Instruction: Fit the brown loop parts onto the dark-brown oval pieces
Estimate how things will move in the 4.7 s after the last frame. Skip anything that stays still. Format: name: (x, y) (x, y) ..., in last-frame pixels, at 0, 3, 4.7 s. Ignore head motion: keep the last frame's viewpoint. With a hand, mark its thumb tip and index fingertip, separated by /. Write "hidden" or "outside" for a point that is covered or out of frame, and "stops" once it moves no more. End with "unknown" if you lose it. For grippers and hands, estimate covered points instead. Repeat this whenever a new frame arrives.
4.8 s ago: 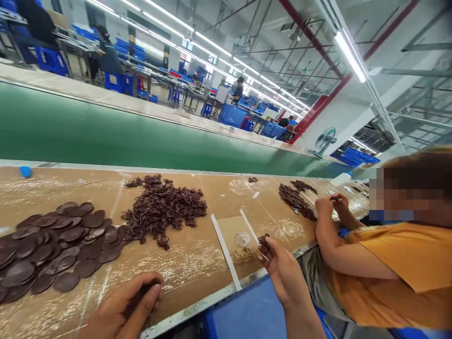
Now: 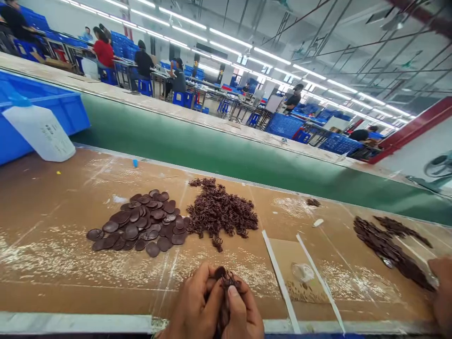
brown loop part: (229, 282) (223, 282) (264, 321)
dark-brown oval piece: (220, 274) (216, 280) (257, 315)
left hand: (229, 277)/(225, 287) (221, 288)/(225, 280) (235, 322)/(239, 288)
right hand: (232, 282)/(232, 281) (226, 282)/(217, 283) (269, 317)/(255, 331)

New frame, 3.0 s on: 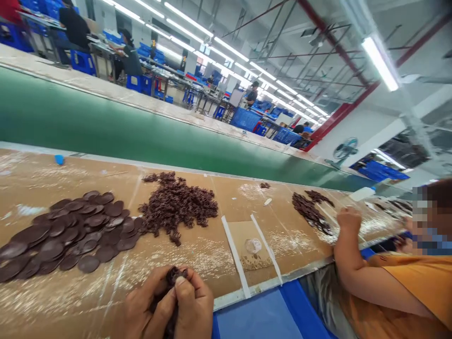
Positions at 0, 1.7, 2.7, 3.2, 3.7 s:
brown loop part: (180, 277) (216, 302) hidden hidden (267, 307)
dark-brown oval piece: (172, 277) (210, 298) hidden hidden (266, 306)
left hand: (176, 283)/(183, 274) (192, 311)/(195, 278) unknown
right hand: (182, 276)/(174, 279) (219, 297)/(209, 313) unknown

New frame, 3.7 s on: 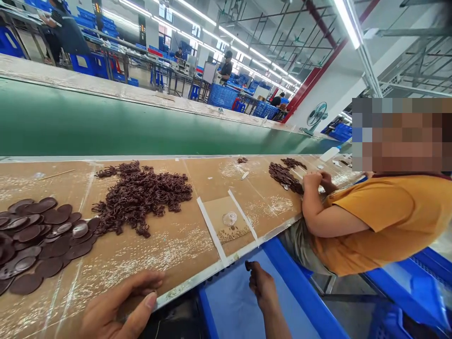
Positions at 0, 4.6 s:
left hand: (152, 293)/(158, 276) (205, 151)/(202, 154)
right hand: (249, 255)/(250, 265) (288, 182)/(280, 184)

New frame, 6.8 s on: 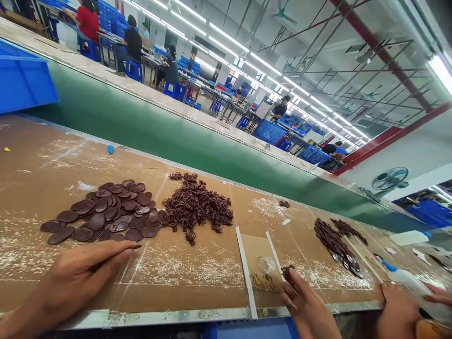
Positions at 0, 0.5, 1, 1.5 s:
brown loop part: (287, 273) (278, 264) stops
left hand: (126, 254)/(135, 246) (129, 244)/(131, 240) stops
right hand: (290, 271)/(288, 271) (278, 260)/(278, 260) (275, 259)/(277, 262) (274, 258)/(275, 262)

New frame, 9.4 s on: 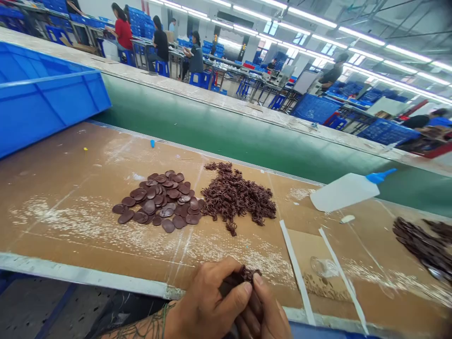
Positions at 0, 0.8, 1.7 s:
right hand: (250, 271)/(248, 294) (262, 273)/(254, 301) (258, 276)/(248, 290)

